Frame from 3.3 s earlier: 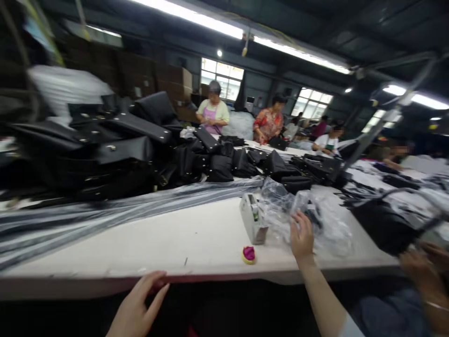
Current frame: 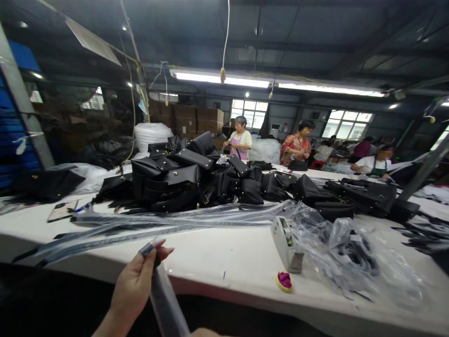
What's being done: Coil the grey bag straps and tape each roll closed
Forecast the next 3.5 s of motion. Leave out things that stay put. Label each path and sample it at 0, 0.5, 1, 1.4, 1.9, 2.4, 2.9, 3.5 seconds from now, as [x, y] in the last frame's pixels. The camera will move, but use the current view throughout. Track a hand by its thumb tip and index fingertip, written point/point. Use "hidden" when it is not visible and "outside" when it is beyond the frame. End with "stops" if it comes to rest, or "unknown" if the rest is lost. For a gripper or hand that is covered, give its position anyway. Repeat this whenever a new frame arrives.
grey plastic-sleeved bag strap: [161, 286] [199, 288] [161, 296] [181, 311] [173, 305] [168, 294] [180, 294] [142, 271]

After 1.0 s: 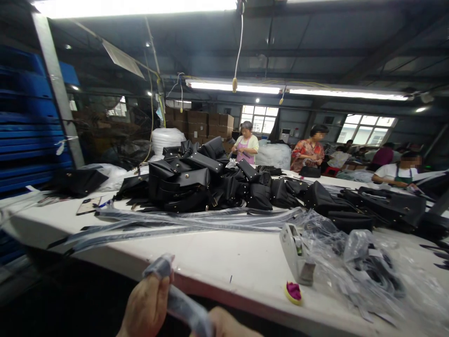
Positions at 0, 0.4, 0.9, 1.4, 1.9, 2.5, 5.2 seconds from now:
grey plastic-sleeved bag strap: [172, 290] [190, 308] [182, 301] [179, 290] [189, 291] [157, 265] hidden
left hand: [170, 290]/[174, 285] [187, 285]/[198, 324] [181, 307]/[174, 307] [167, 266]/[183, 274] [183, 298]/[176, 328] [141, 248]/[157, 243] unknown
right hand: [203, 317]/[197, 332] [198, 311]/[191, 292] [200, 316]/outside [177, 331]/[171, 336] [207, 286]/[205, 292] [180, 325]/outside [372, 309]/[374, 314]

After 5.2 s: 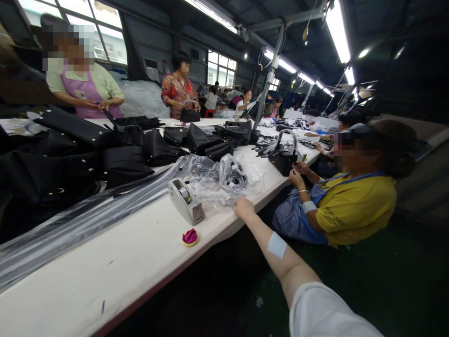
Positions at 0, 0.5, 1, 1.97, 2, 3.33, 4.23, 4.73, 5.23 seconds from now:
white and tan paper strip: hidden hidden [199, 248] outside outside outside outside outside outside
right hand: [235, 205]/[237, 206] [238, 203]/[238, 204] [216, 245]/[223, 252] outside outside outside outside outside [156, 276]/[158, 259]

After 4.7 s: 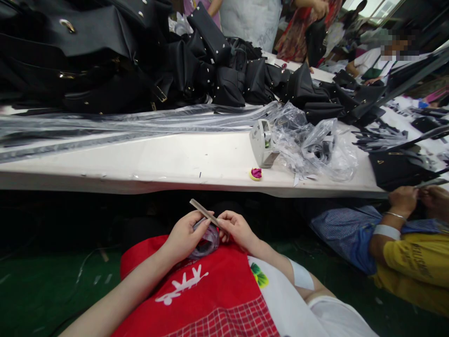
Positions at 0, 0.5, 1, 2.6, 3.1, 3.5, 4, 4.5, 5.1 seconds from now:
grey plastic-sleeved bag strap: [206, 241] [201, 241] [203, 241] [200, 242] [199, 241] [199, 240] [199, 239] [199, 243] [190, 240]
white and tan paper strip: [207, 214] [206, 216] [201, 209] [198, 213] [199, 214] [200, 214] [201, 214] [201, 214] [196, 253]
left hand: [210, 220]/[214, 217] [206, 217]/[207, 224] [206, 217]/[210, 220] [204, 220]/[204, 224] unknown
right hand: [218, 218]/[217, 225] [239, 178]/[241, 170] [209, 226]/[205, 218] [212, 219]/[205, 216] [278, 169]/[280, 166] [306, 189]/[301, 190] [285, 187]/[282, 189] [208, 225]/[206, 217] [211, 246]/[205, 250]

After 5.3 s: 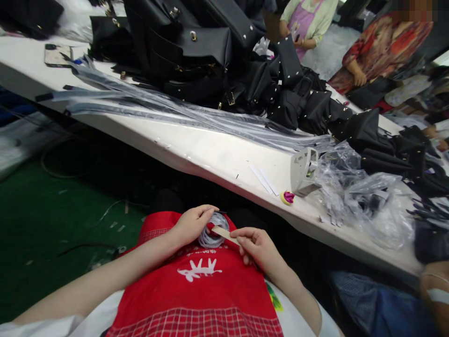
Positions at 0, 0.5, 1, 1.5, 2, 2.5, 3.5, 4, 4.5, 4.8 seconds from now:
grey plastic-sleeved bag strap: [213, 230] [212, 233] [215, 234] [220, 237] [220, 237] [225, 239] [233, 225] [233, 218] [233, 211] [228, 212]
white and tan paper strip: [226, 234] [225, 233] [225, 224] [227, 219] [227, 219] [231, 228] [235, 220] [234, 214] [232, 208] [228, 211]
piece of clear tape: hidden hidden hidden hidden hidden hidden hidden [317, 183] [300, 193] [241, 213]
left hand: [214, 209]/[219, 211] [215, 211]/[221, 212] [220, 214]/[226, 214] [228, 225]/[230, 224] [227, 222]/[229, 223] [230, 231]/[229, 221] [240, 214]/[236, 214] unknown
right hand: [235, 238]/[229, 238] [227, 234]/[218, 228] [226, 229]/[222, 228] [232, 213]/[230, 221] [233, 219]/[225, 219] [233, 223]/[231, 224] [328, 182]/[320, 181] [321, 183]/[316, 185] [304, 193]/[298, 198] [246, 210]/[244, 216]

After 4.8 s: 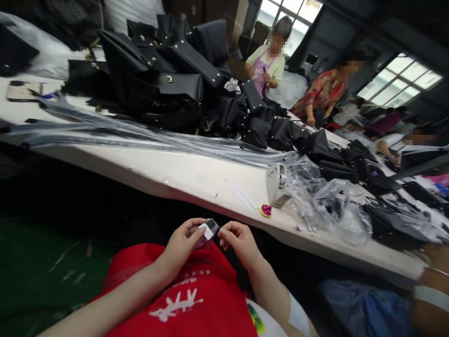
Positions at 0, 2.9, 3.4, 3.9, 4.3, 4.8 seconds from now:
grey plastic-sleeved bag strap: hidden [191, 148] [125, 205] [151, 185] [202, 212] [188, 217]
right hand: [223, 228]/[222, 234] [235, 160]/[231, 157] [201, 220]/[188, 208] [206, 214]/[204, 218] [215, 180]/[217, 176] [216, 187]/[221, 182]

